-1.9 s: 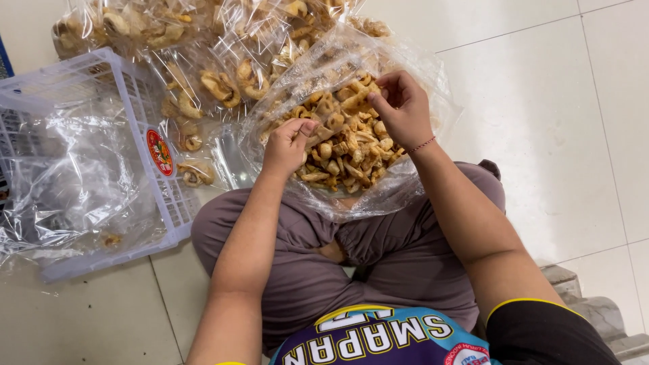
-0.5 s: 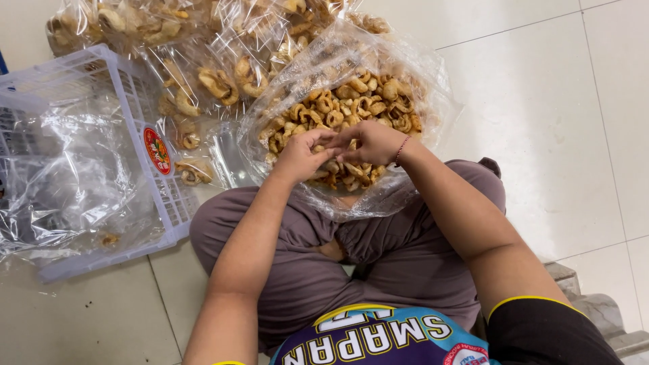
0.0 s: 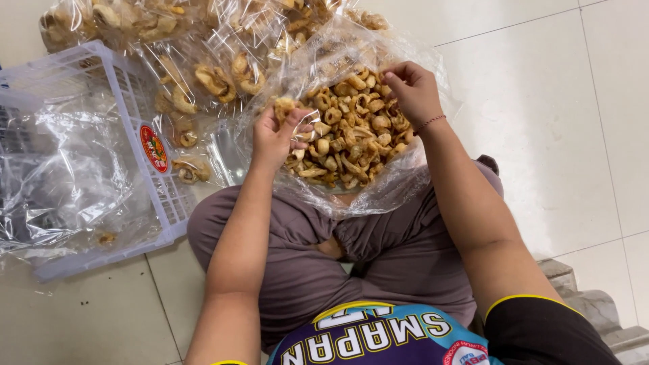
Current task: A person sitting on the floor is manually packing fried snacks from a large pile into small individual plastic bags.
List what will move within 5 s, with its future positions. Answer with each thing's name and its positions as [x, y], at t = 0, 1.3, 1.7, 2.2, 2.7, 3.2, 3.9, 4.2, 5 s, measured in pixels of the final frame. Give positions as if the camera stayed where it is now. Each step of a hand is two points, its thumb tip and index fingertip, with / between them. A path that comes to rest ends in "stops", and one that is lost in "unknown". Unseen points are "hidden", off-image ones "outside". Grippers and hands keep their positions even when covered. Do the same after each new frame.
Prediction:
small clear plastic bag: [294, 120] [325, 116] [325, 128] [325, 125] [323, 130] [328, 129] [368, 124] [319, 85] [278, 39]
curled fried snack piece: [285, 106] [313, 127] [315, 129] [314, 127] [313, 131] [317, 131] [307, 111] [302, 102] hidden
curled fried snack piece: [385, 78] [347, 96] [336, 124] [336, 121] hidden hidden hidden hidden hidden
left hand: [296, 111]/[296, 107] [325, 139]/[317, 122] [328, 141]/[323, 124] [328, 135]/[323, 128] [330, 135]/[325, 130] [337, 135]/[332, 132] [340, 145]/[335, 138] [313, 108]/[307, 105] [257, 127]/[242, 120]
right hand: [386, 76]/[382, 76] [359, 92]/[363, 84] [343, 117]/[340, 118] [353, 114]/[351, 109] [346, 114]/[347, 115] [350, 113]/[351, 108] [401, 113]/[405, 110] [395, 118]/[397, 116] [375, 143]/[375, 140]

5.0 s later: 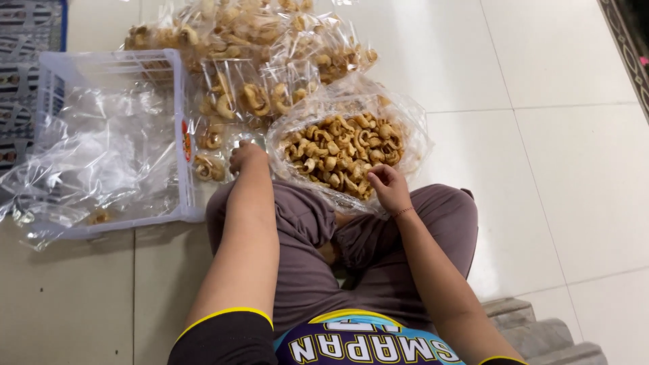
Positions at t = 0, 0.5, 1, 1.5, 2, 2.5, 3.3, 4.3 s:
small clear plastic bag: hidden hidden hidden [275, 125] [337, 164] [341, 177] [339, 172] [342, 171]
left hand: [257, 153]/[243, 146] [247, 154]/[245, 149] [245, 137]/[235, 140] [268, 108]/[262, 108] [326, 159]/[316, 150] [331, 173]/[327, 167] [330, 173]/[321, 166] [327, 168]/[321, 164]
right hand: [368, 175]/[368, 173] [356, 178]/[357, 177] [360, 179]/[359, 178] [357, 173]/[358, 170] [367, 164]/[369, 149] [352, 177]/[355, 171] [353, 176]/[357, 163] [360, 175]/[362, 170]

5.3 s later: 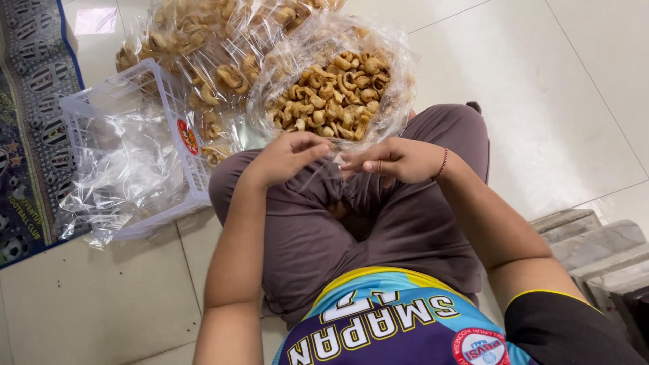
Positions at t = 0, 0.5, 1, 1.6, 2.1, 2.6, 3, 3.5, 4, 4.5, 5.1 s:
small clear plastic bag: [330, 167] [333, 139] [298, 114] [297, 119] [300, 120] [298, 124] [305, 122] [304, 117] [310, 116] [308, 114] [311, 125]
curled fried snack piece: hidden hidden hidden hidden hidden hidden [349, 104] [361, 68] [340, 87] [320, 97] [315, 119]
left hand: [324, 147]/[326, 145] [315, 132]/[319, 138] [284, 108]/[285, 113] [277, 108]/[280, 110] [278, 110]/[283, 112] [279, 112]/[285, 113] [290, 118]/[293, 118] [288, 117]/[292, 117] [293, 121]/[295, 120] [292, 121]/[295, 121] [311, 137]/[303, 114]
right hand: [362, 163]/[344, 164] [359, 106]/[355, 118] [336, 172]/[328, 127] [331, 112]/[330, 78] [340, 166]/[340, 133] [350, 119]/[347, 96] [336, 121]/[348, 101] [362, 79]/[367, 72] [352, 83]/[351, 79] [333, 93]/[337, 85] [328, 94]/[327, 101]

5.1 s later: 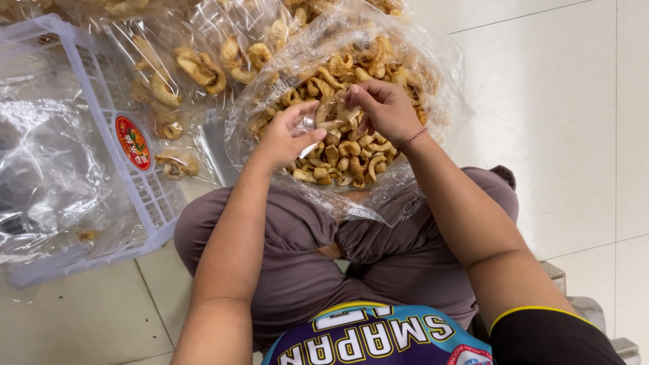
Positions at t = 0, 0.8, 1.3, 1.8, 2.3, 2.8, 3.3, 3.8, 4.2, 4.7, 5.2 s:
small clear plastic bag: [324, 122] [319, 110] [312, 119] [282, 103] [291, 105] [306, 99] [311, 96] [314, 99] [309, 110] [313, 142] [291, 72]
curled fried snack piece: [330, 115] [314, 104] [302, 115] [276, 98] [290, 105] [285, 104] [288, 107] [293, 110] [293, 114] hidden hidden
curled fried snack piece: hidden hidden hidden hidden hidden [386, 61] [351, 78] [324, 103] [311, 110] [313, 153] [297, 78]
left hand: [322, 134]/[313, 102] [308, 110]/[297, 96] [322, 121]/[308, 98] [256, 91]/[264, 79] [276, 97]/[278, 91] [284, 104]/[281, 90] [281, 99]/[275, 90] [294, 103]/[286, 90] [300, 106]/[290, 90] [324, 151]/[314, 102] [278, 49]/[254, 22]
right hand: [353, 91]/[349, 98] [348, 112]/[338, 101] [340, 127]/[326, 116] [342, 110]/[339, 100] [306, 148]/[304, 133] [382, 68]/[396, 57] [360, 87]/[367, 71] [349, 79]/[337, 75] [332, 109]/[321, 99] [327, 139]/[324, 140] [336, 108]/[331, 104]

